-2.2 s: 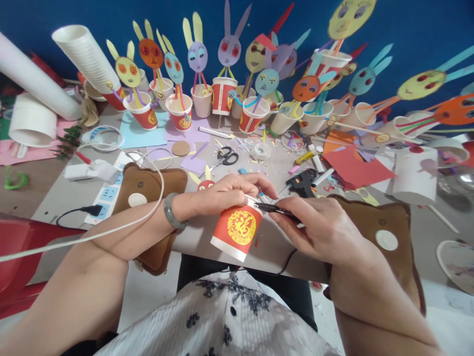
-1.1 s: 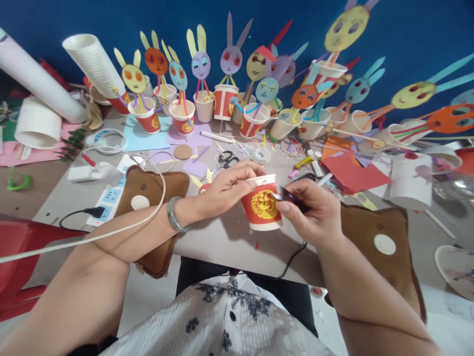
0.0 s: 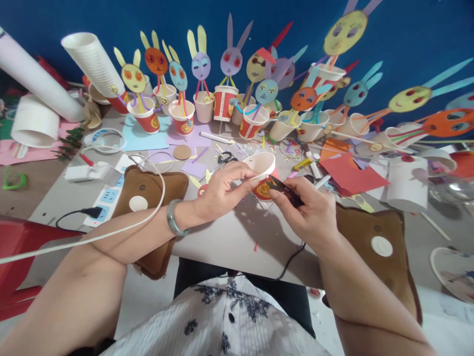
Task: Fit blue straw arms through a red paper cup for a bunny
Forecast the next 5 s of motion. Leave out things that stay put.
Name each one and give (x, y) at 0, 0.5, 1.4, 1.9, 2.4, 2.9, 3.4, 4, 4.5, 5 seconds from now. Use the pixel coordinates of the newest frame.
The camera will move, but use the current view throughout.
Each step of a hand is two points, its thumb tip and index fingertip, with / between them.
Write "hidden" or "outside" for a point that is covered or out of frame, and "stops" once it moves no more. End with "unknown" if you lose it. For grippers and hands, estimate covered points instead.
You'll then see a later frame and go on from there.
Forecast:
red paper cup with gold emblem: (261, 177) (262, 180) (265, 182) (266, 190) (266, 189) (262, 198) (260, 194) (254, 189) (257, 193) (262, 200)
small black snips: (284, 190) (283, 192) (285, 192) (294, 198) (292, 198) (298, 200) (288, 196) stops
left hand: (266, 180)/(262, 187) (265, 182)/(261, 190) (265, 182)/(260, 188) (267, 187)/(262, 193) (267, 195)/(266, 197) (268, 183)/(267, 185) (266, 181)/(261, 183) (259, 187)/(257, 190) (261, 190)/(258, 191) (265, 186)/(258, 188)
right hand: (270, 191)/(276, 192) (269, 193)/(274, 196) (271, 190)/(272, 195) (270, 195)/(287, 196) (277, 195)/(276, 192) (277, 196)/(283, 191) (271, 197)/(278, 193) (269, 200)/(282, 199) (273, 201)/(285, 204) (274, 198)/(285, 202)

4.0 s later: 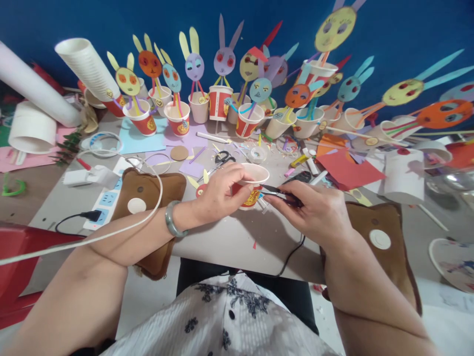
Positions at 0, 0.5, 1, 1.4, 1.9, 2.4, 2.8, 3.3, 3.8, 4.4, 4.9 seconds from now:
red paper cup with gold emblem: (250, 187) (253, 190) (258, 197) (258, 194) (257, 182) (263, 171) (273, 170) (275, 167) (277, 167) (276, 171) (274, 173)
left hand: (255, 184)/(253, 188) (257, 187)/(254, 189) (260, 184)/(254, 185) (261, 178)/(257, 180) (259, 179)/(246, 177) (254, 172)/(247, 170) (263, 187)/(252, 188) (264, 186)/(258, 192) (266, 189)/(254, 196) stops
right hand: (266, 198)/(278, 196) (269, 198)/(281, 200) (270, 195)/(281, 199) (270, 194)/(281, 200) (270, 189)/(279, 189) (265, 191)/(277, 187) (265, 193)/(275, 188) (263, 193)/(272, 188) (265, 195)/(271, 190) (266, 194)/(271, 193) (267, 194)/(273, 194)

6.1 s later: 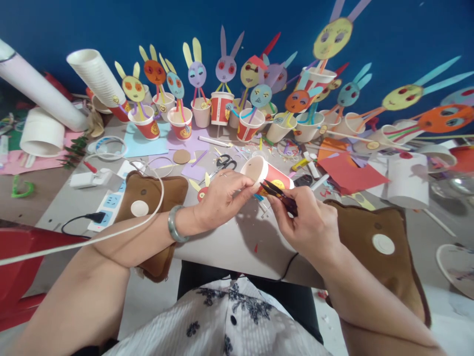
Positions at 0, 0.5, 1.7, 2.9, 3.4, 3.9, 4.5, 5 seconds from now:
red paper cup with gold emblem: (267, 177) (264, 176) (257, 189) (256, 205) (251, 212) (248, 212) (247, 218) (249, 219)
small black snips: (280, 196) (279, 196) (283, 198) (280, 201) (286, 203) (282, 203) (280, 207) (277, 206)
left hand: (260, 186)/(249, 195) (260, 189)/(250, 195) (259, 189)/(250, 196) (254, 185)/(244, 196) (256, 181)/(241, 196) (257, 182)/(241, 196) (258, 186)/(241, 200) (260, 184)/(239, 199)
right hand: (270, 197)/(280, 197) (269, 198)/(280, 202) (271, 199)/(282, 200) (271, 203)/(279, 208) (274, 204)/(285, 208) (271, 204)/(284, 210) (270, 207)/(279, 213) (271, 206)/(279, 212)

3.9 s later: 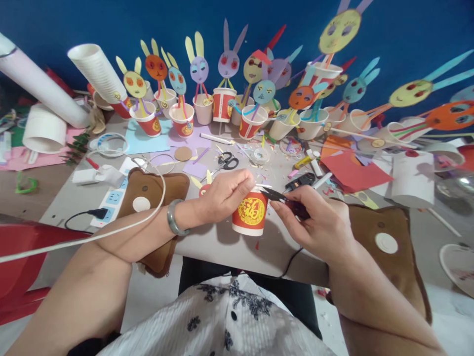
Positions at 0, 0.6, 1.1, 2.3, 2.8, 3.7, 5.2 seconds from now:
red paper cup with gold emblem: (250, 210) (249, 215) (252, 216) (254, 185) (270, 168) (239, 132) (255, 155)
small black snips: (285, 201) (282, 204) (280, 203) (285, 193) (280, 187) (285, 180) hidden
blue straw arms: (262, 196) (262, 196) (262, 196) (262, 196) (262, 196) (262, 196) (338, 118)
left hand: (260, 179)/(243, 193) (261, 183)/(243, 197) (263, 181)/(241, 196) (249, 162)/(246, 174) (257, 170)/(249, 172) (223, 125)/(218, 140) (265, 177)/(250, 131)
right hand: (274, 201)/(286, 208) (272, 205)/(282, 210) (273, 204)/(282, 210) (271, 194)/(279, 196) (270, 190)/(274, 190) (278, 181)/(282, 182) (297, 138)/(296, 143)

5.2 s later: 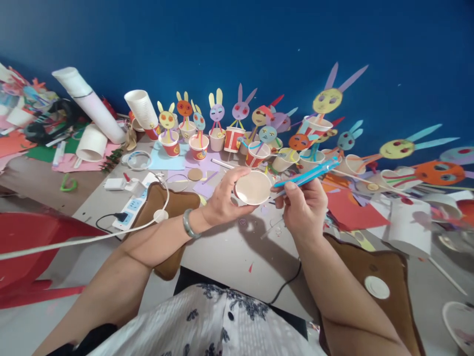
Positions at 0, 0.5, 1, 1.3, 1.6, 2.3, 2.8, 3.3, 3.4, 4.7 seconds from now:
red paper cup with gold emblem: (253, 188) (252, 199) (253, 204) (256, 202) stops
blue straw arms: (307, 175) (289, 186) (283, 200) (288, 203) (287, 204) (285, 204) (284, 203) (286, 204) (285, 203) (282, 197)
left hand: (259, 206)/(250, 170) (265, 222)/(253, 176) (264, 224)/(264, 180) (264, 227)/(258, 184) (264, 229)/(256, 188) (261, 224)/(256, 188) (265, 224)/(258, 189) (264, 220)/(262, 187) (265, 221)/(261, 186) (254, 199)/(260, 184)
right hand: (284, 181)/(286, 183) (263, 192)/(270, 194) (266, 199)/(269, 200) (267, 198)/(270, 203) (265, 200)/(269, 204) (264, 198)/(269, 204) (262, 197)/(267, 202) (264, 196)/(266, 198) (263, 196)/(266, 198) (258, 192)/(259, 190)

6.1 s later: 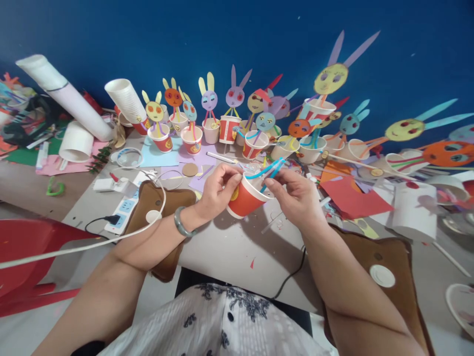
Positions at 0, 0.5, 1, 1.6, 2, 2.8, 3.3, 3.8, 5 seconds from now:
red paper cup with gold emblem: (247, 198) (251, 205) (252, 205) (247, 214) (243, 204) (250, 188) (249, 188) (245, 191) (243, 189)
blue straw arms: (267, 172) (266, 171) (268, 173) (249, 180) (247, 182) (233, 180) (226, 185) (231, 180) (232, 174)
left hand: (240, 175)/(238, 177) (247, 179)/(240, 181) (247, 185)/(242, 183) (257, 203)/(251, 192) (252, 191)/(245, 192) (248, 186)/(233, 185) (249, 188)/(241, 191) (250, 185)/(247, 183) (249, 185)/(243, 178)
right hand: (265, 179)/(262, 181) (267, 175)/(257, 177) (262, 178)/(261, 182) (244, 192)/(253, 187) (246, 187)/(245, 186) (245, 202)/(243, 173) (244, 202)/(243, 173) (237, 208)/(241, 175) (235, 208)/(242, 172)

